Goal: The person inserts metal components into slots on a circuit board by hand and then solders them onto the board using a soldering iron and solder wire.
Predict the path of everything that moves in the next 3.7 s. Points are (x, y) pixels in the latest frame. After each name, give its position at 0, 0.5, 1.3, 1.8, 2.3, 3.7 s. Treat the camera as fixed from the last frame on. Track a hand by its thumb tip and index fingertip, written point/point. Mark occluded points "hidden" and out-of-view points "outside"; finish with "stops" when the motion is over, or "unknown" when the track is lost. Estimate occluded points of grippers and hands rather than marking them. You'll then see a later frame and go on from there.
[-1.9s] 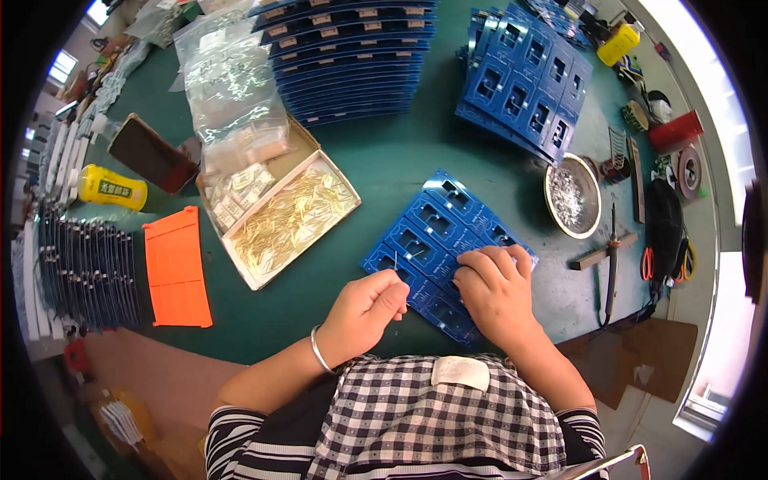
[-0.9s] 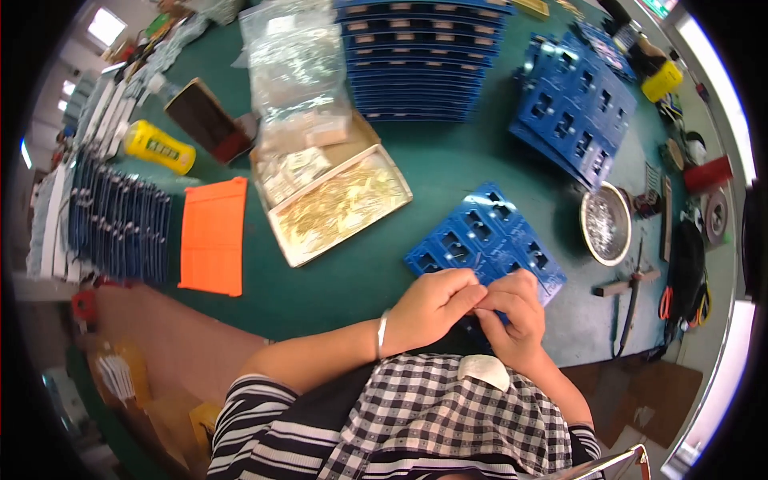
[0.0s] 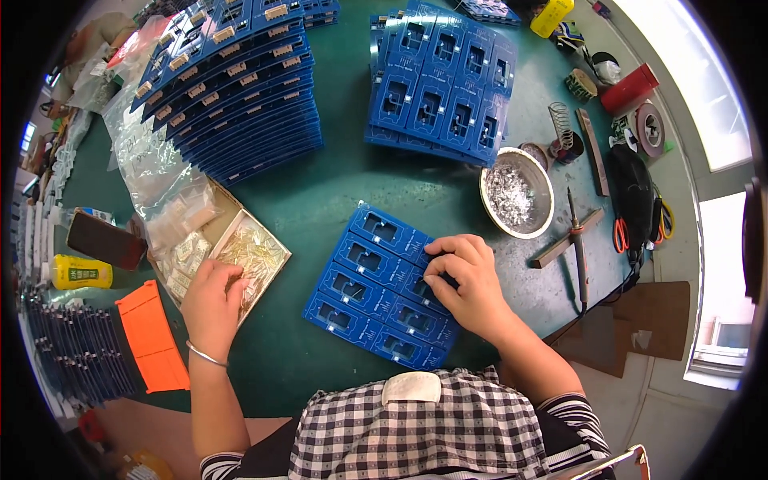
left hand: (241, 282)/(234, 271) (221, 279)/(217, 276) (220, 278)/(221, 270) (220, 272)/(222, 264) (229, 268)/(231, 255) (368, 317)/(367, 308)
right hand: (432, 280)/(433, 276) (424, 285)/(420, 278) (425, 279)/(424, 276) (429, 278)/(429, 272) (436, 292)/(429, 274) (441, 249)/(442, 246)

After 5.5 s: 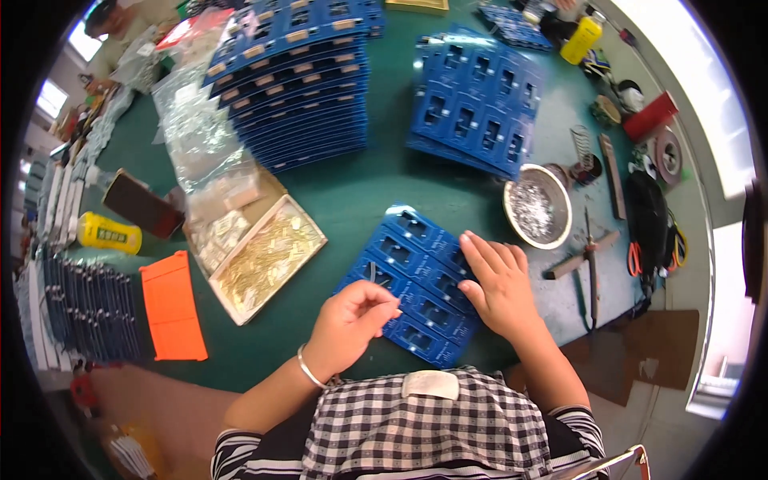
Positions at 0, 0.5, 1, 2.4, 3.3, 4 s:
thin solder wire: (373, 274) hidden hidden hidden (244, 340) (366, 288)
small metal contact piece: (398, 304) (448, 300) (476, 265) hidden hidden hidden
left hand: (389, 309)/(392, 304) (438, 294)/(439, 297) (306, 256)/(320, 235) (277, 235)/(284, 225) (278, 242)/(279, 230) (376, 326)/(386, 312)
right hand: (457, 289)/(465, 240) (453, 313)/(459, 293) (480, 267)/(482, 264) (483, 257)/(478, 250) (461, 289)/(466, 252) (439, 326)/(433, 311)

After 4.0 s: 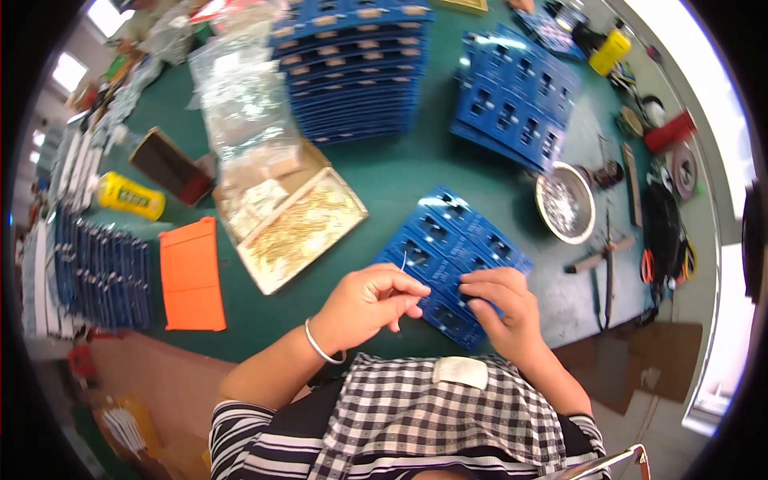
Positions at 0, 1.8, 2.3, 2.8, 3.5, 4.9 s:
left hand: (411, 300)/(421, 287) (428, 298)/(434, 289) (428, 298)/(434, 289) unknown
right hand: (470, 305)/(467, 289) (489, 278)/(497, 273) (489, 276)/(496, 273) (491, 276)/(499, 276) (490, 282)/(491, 275) (457, 314)/(460, 302)

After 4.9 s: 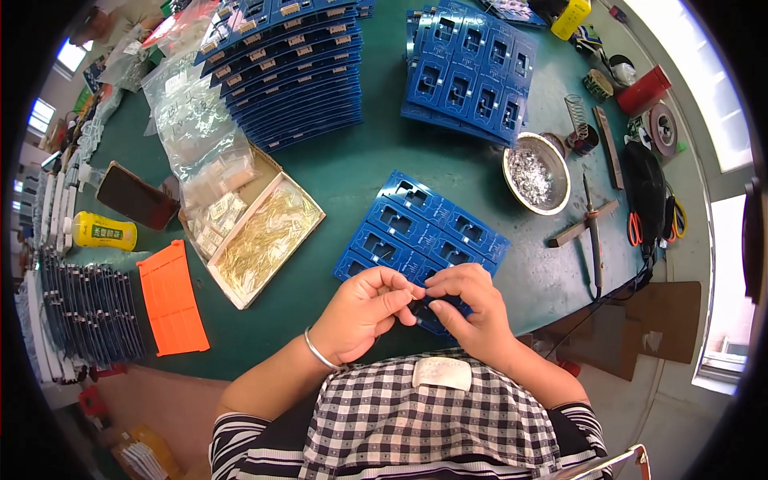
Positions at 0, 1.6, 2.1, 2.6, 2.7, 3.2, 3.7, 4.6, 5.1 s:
thin solder wire: hidden (359, 262) (359, 261) (358, 260) (358, 261) (359, 261) (364, 280) (378, 381) (426, 397)
small metal contact piece: hidden (393, 292) (394, 292) (394, 291) (393, 292) (391, 294) (397, 313) (396, 396) (430, 402)
left hand: (409, 294)/(411, 289) (383, 294)/(380, 290) (385, 296)/(382, 290) (384, 295)/(381, 291) (384, 294)/(381, 290) (383, 294)/(380, 290) (387, 312)/(384, 307) (384, 397)/(381, 392) (418, 407)/(419, 406)
right hand: (432, 307)/(433, 294) (454, 285)/(457, 281) (452, 285)/(455, 281) (455, 301)/(458, 281) (453, 308)/(454, 282) (444, 315)/(450, 277) unknown

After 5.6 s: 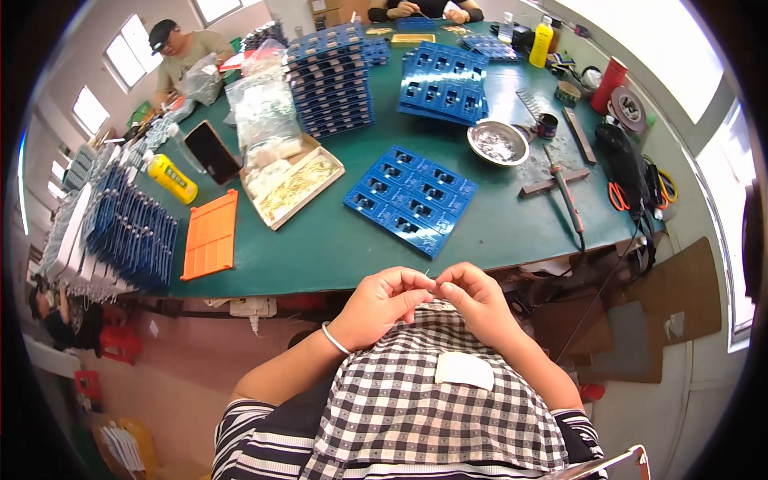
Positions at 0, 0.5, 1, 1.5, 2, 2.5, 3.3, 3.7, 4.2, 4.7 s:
thin solder wire: (426, 272) (402, 248) (382, 227) (365, 210) (371, 216) hidden hidden (310, 239) hidden hidden
small metal contact piece: (433, 292) (424, 283) (416, 265) (423, 239) hidden hidden hidden hidden hidden hidden
left hand: (424, 291)/(430, 287) (417, 286)/(421, 256) (411, 271)/(420, 240) (377, 233)/(376, 228) (383, 241)/(388, 233) (401, 252)/(404, 230) (362, 222)/(369, 203) (304, 203)/(312, 191) (267, 180)/(269, 173) (299, 183)/(306, 179)
right hand: (442, 287)/(438, 286) (428, 281)/(428, 279) (424, 270)/(423, 263) (429, 242)/(429, 233) (428, 244)/(423, 234) (411, 251)/(407, 239) (424, 232)/(410, 213) (424, 233)/(409, 213) (426, 244)/(418, 234) (431, 249)/(423, 227)

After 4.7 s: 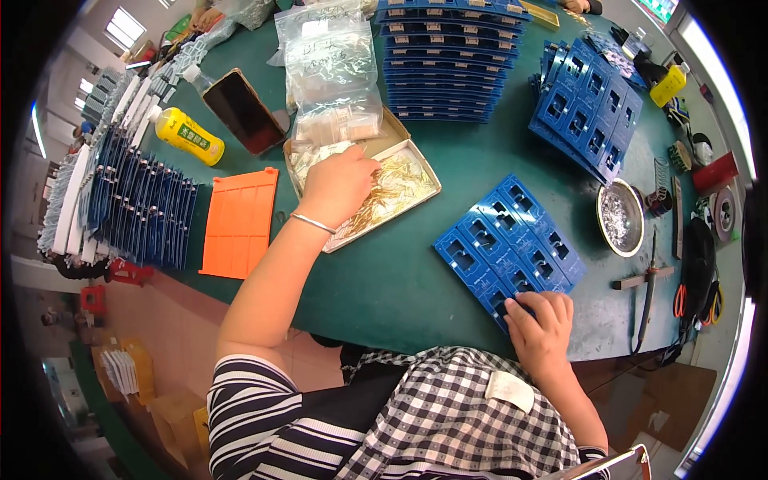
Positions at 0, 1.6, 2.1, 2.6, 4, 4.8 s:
thin solder wire: hidden (492, 293) (494, 299) (472, 285) hidden hidden
small metal contact piece: hidden (498, 339) (502, 338) (510, 322) (507, 326) hidden
left hand: (365, 177)/(374, 171) (488, 338)/(503, 311) (490, 336)/(505, 320) (476, 320)/(481, 317) (480, 321)/(494, 313) (477, 327)/(488, 320)
right hand: (511, 320)/(514, 301) (506, 344)/(509, 335) (510, 342)/(516, 337) (511, 327)/(517, 323) (513, 329)/(519, 326) (511, 329)/(512, 325)

